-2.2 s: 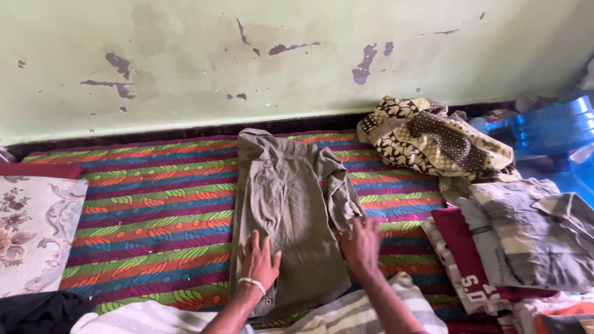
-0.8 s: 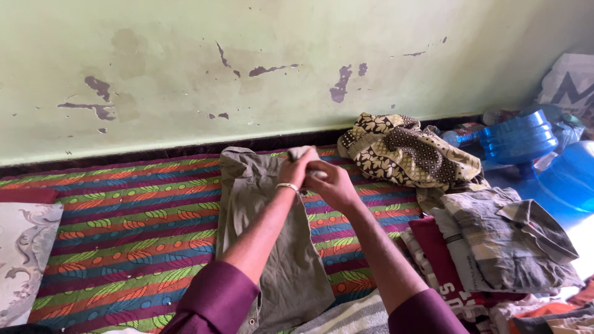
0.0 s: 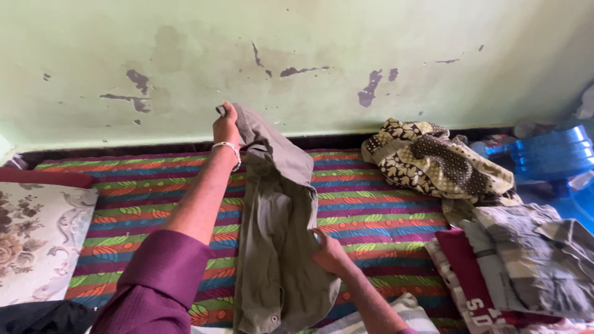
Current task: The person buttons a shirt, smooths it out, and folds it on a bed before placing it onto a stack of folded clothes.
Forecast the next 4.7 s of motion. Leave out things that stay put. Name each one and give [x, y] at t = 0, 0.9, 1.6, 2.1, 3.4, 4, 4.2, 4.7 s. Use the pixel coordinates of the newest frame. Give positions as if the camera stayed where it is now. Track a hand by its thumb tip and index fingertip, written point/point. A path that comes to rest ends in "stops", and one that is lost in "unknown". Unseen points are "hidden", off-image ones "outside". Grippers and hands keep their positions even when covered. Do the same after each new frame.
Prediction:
olive green button-up shirt: [278, 227] [265, 222] [268, 227] [268, 226] [269, 233] [269, 234] [266, 232] [264, 221]
left hand: [227, 99]/[241, 118] [179, 103]/[191, 127] [288, 303]/[286, 264] [269, 282]/[233, 262] [265, 288]/[255, 293] [263, 292]/[254, 298] [260, 290]/[256, 293] [256, 280]/[231, 267]
right hand: [313, 257]/[314, 232] [266, 263]/[276, 253] [286, 256]/[291, 253] [281, 268]/[303, 255] [309, 311]/[307, 295] [306, 312]/[303, 289] [298, 309]/[303, 278] [284, 293]/[274, 273]

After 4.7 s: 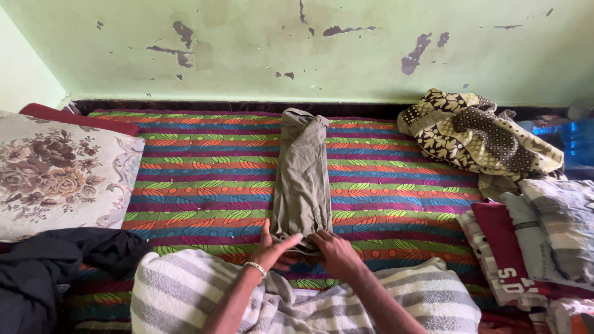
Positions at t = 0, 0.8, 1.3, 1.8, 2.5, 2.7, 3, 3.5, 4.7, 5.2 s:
olive green button-up shirt: [303, 186] [305, 188] [305, 219] [308, 209] [311, 200] [306, 203] [314, 199] [312, 202] [312, 208] [310, 208]
left hand: [293, 240]/[267, 226] [286, 249]/[300, 234] [305, 296]/[302, 278] [305, 210]/[294, 202] [324, 219]/[318, 205] [326, 210]/[318, 200] [317, 193]/[310, 190] [299, 219]/[279, 216] [297, 250]/[273, 228] [287, 221]/[274, 223]
right hand: [318, 255]/[311, 235] [319, 256]/[312, 236] [338, 296]/[326, 286] [333, 208]/[331, 208] [326, 238]/[333, 214] [324, 243]/[324, 219] [334, 232]/[340, 219] [331, 241]/[339, 229] [351, 257]/[349, 243] [344, 228]/[348, 234]

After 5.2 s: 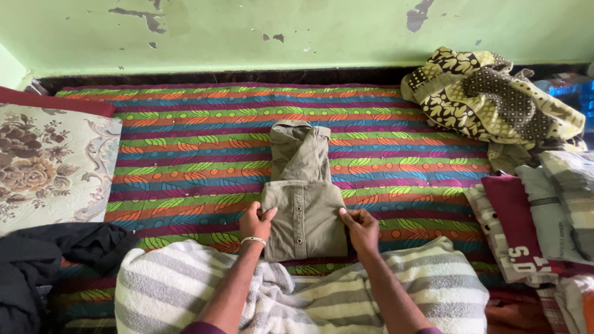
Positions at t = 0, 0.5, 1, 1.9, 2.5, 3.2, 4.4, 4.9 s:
olive green button-up shirt: [303, 192] [302, 192] [300, 187] [297, 188] [297, 196] [300, 195] [304, 227] [306, 210]
left hand: [278, 208]/[264, 210] [287, 204]/[268, 193] [285, 203]/[264, 181] [303, 215]/[297, 193] [287, 212]/[274, 197] [295, 221]/[286, 200] [284, 213]/[298, 236] [291, 226]/[276, 205]
right hand: [340, 212]/[344, 218] [336, 202]/[347, 185] [287, 222]/[301, 190] [306, 218]/[310, 197] [307, 219]/[310, 200] [305, 260]/[298, 218] [322, 255]/[308, 223] [334, 199]/[348, 202]

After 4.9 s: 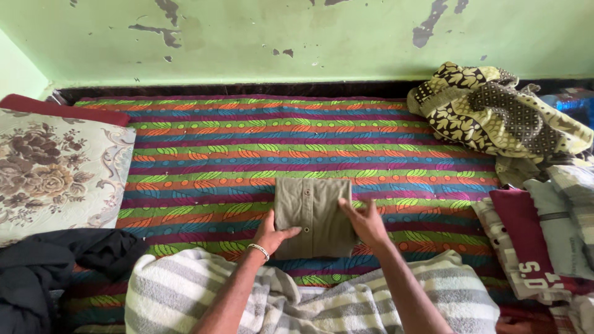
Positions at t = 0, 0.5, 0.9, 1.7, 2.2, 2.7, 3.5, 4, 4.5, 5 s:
olive green button-up shirt: [314, 218] [309, 217] [309, 216] [305, 218] [309, 220] [308, 221] [307, 219] [319, 217] [300, 241] [303, 240]
left hand: [298, 233]/[285, 212] [297, 222]/[275, 205] [295, 219]/[264, 211] [302, 221]/[290, 202] [305, 226]/[292, 205] [310, 233]/[303, 208] [290, 223]/[281, 211] [271, 204]/[294, 213] [285, 214]/[256, 207] [257, 197]/[259, 203]
right hand: [342, 207]/[355, 212] [331, 221]/[340, 220] [335, 221]/[350, 210] [306, 209]/[319, 188] [322, 216]/[340, 199] [312, 220]/[322, 202] [324, 216]/[339, 220] [314, 215]/[321, 196] [307, 233]/[304, 223] [324, 231]/[339, 207]

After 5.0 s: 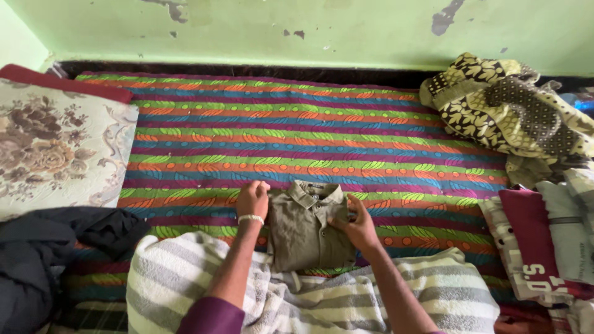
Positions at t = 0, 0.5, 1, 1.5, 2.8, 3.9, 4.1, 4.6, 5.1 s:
left hand: [263, 183]/[265, 189] [278, 188]/[274, 187] [280, 180]/[270, 165] [280, 171]/[274, 174] [273, 183]/[273, 181] [283, 214]/[273, 221] [279, 198]/[270, 202] [289, 187]/[274, 185] [265, 178]/[268, 186]
right hand: [331, 219]/[347, 195] [334, 194]/[341, 185] [273, 226]/[270, 213] [279, 224]/[276, 208] [335, 201]/[338, 193] [342, 230]/[352, 232] [347, 220]/[351, 221] [341, 199]/[341, 198] [333, 197]/[335, 191]

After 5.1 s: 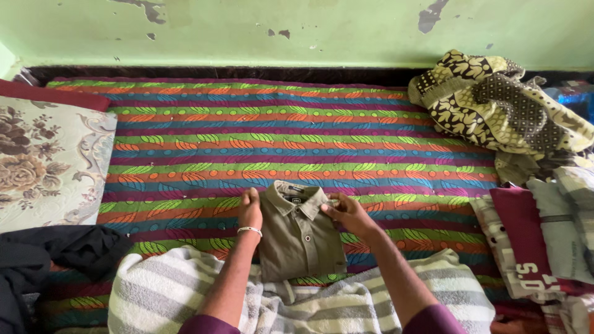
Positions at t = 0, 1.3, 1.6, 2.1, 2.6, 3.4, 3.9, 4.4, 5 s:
olive green button-up shirt: [301, 232] [305, 232] [305, 230] [303, 234] [301, 236] [308, 235] [337, 234] [455, 231] outside
left hand: [254, 188]/[258, 195] [282, 190]/[269, 190] [317, 221]/[302, 221] [311, 241]/[296, 241] [297, 234]/[289, 236] [294, 221]/[287, 223] [315, 224]/[320, 212] [401, 193]/[418, 198] outside
right hand: [326, 207]/[329, 199] [316, 200]/[332, 202] [315, 191]/[327, 192] [321, 216]/[323, 214] [310, 236]/[324, 214] [333, 217]/[344, 226] [396, 208]/[374, 216] [500, 251]/[496, 228] outside

